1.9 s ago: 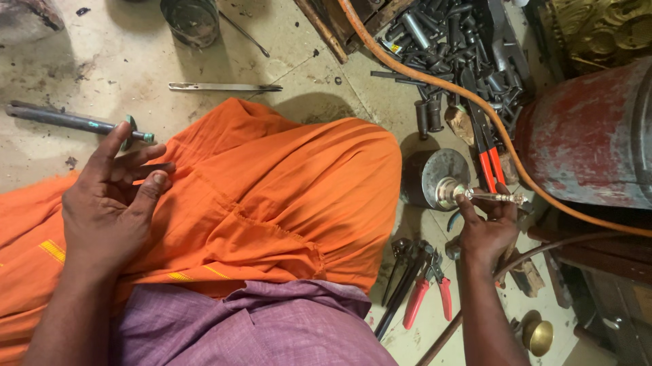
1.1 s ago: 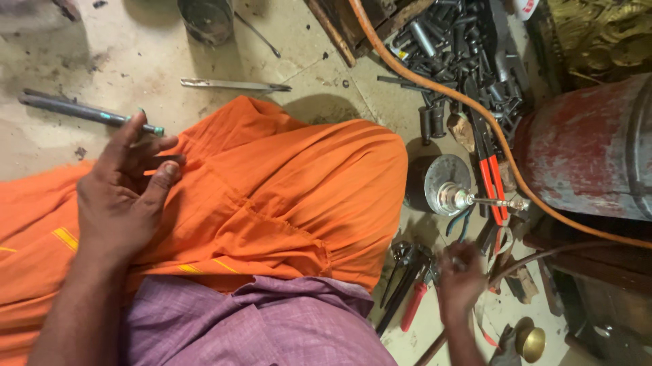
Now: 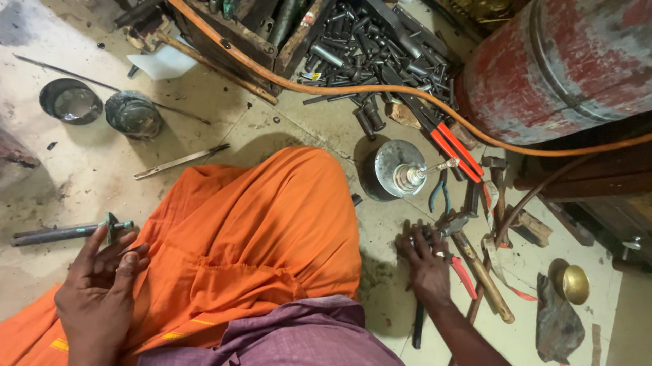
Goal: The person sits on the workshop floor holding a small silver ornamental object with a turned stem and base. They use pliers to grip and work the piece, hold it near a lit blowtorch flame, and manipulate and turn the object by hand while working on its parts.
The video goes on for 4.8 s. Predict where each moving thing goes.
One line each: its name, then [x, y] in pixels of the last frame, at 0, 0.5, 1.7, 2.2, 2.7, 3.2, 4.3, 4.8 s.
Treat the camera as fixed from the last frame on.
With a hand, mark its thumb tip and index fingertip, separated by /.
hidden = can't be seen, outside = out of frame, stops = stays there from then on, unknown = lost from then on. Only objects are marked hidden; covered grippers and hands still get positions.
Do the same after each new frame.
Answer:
silver ornamental bell with turned stem: [419, 174] [419, 174] [399, 178] [397, 182] [394, 185] [390, 181] [384, 187] [383, 189]
blue-handled pliers: [440, 190] [434, 178] [414, 217] [409, 215] [402, 216] [407, 216] [393, 217] [394, 224]
left hand: [130, 256]/[106, 226] [112, 254]/[96, 230] [375, 198]/[398, 160] [379, 198]/[400, 170] [371, 196]/[395, 184] [370, 192]/[390, 172] [370, 192]/[378, 187] [373, 192]/[378, 187]
right hand: [411, 258]/[400, 234] [419, 182]/[434, 185] [405, 246]/[418, 231] [401, 244]/[413, 226] [394, 248]/[407, 228] [403, 248]/[410, 224] [387, 250]/[395, 224] [387, 255]/[399, 229]

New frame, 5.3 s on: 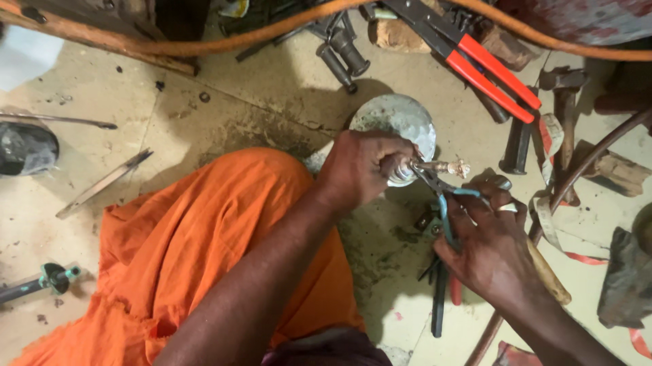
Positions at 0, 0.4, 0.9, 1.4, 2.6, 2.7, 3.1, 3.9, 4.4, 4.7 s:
silver ornamental bell with turned stem: [413, 167] [410, 164] [405, 162] [405, 150] [272, 206] [270, 205] [269, 212] [271, 201] stops
blue-handled pliers: [441, 190] [464, 214] [457, 223] hidden [348, 243] [348, 243] [370, 225] [404, 196] [327, 204] [321, 204]
left hand: [397, 157]/[409, 151] [380, 163]/[405, 128] [406, 178]/[421, 144] [399, 178]/[408, 139] [282, 227]/[266, 193] [275, 222]/[261, 188] [269, 226]/[259, 198] [278, 220]/[262, 191] stops
right hand: [439, 237]/[449, 200] [452, 256]/[453, 234] [460, 251]/[445, 255] [394, 244]/[401, 229] [297, 180]/[286, 153] [298, 191]/[284, 165] [379, 208]/[384, 193] [400, 204]/[407, 199] [343, 237]/[337, 205] [338, 242]/[333, 203]

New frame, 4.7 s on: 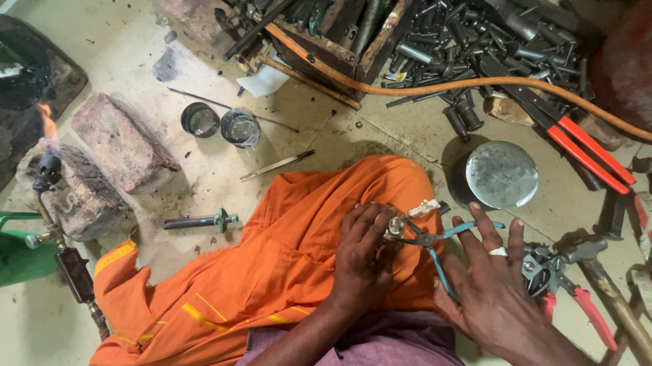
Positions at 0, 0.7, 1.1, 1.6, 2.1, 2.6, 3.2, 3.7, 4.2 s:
silver ornamental bell with turned stem: [398, 224] [399, 225] [402, 226] [404, 230] [404, 231] [405, 232] [390, 231] [327, 240] [286, 254]
blue-handled pliers: [434, 243] [429, 245] [430, 245] [429, 246] [428, 246] [428, 248] [483, 295] [471, 308] [471, 308]
left hand: [393, 245]/[392, 211] [390, 248]/[392, 211] [393, 250]/[396, 212] [391, 250]/[395, 217] [389, 250]/[396, 216] [387, 252]/[396, 217] [387, 249]/[386, 220] [337, 260]/[332, 225] [301, 259]/[282, 238]
right hand: [440, 288]/[443, 247] [433, 289]/[441, 254] [438, 290]/[445, 254] [442, 287]/[443, 251] [439, 287]/[445, 257] [444, 290]/[437, 245] [473, 309]/[490, 293] [505, 319]/[516, 308] [528, 333]/[604, 288]

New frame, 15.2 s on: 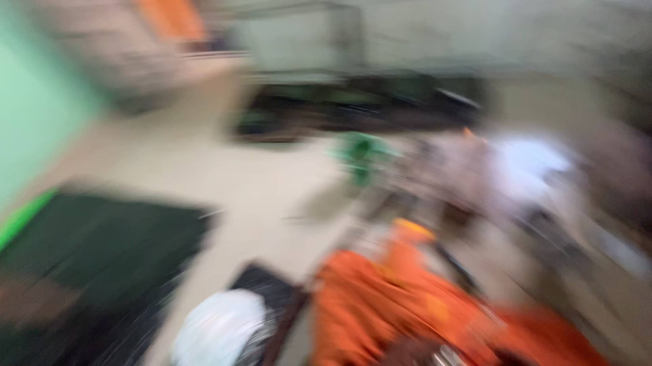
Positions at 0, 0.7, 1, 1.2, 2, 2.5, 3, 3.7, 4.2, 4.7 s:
left hand: [403, 356]/[401, 322] outside outside outside outside outside outside outside outside outside
right hand: [460, 358]/[465, 340] outside outside outside outside outside outside outside outside outside

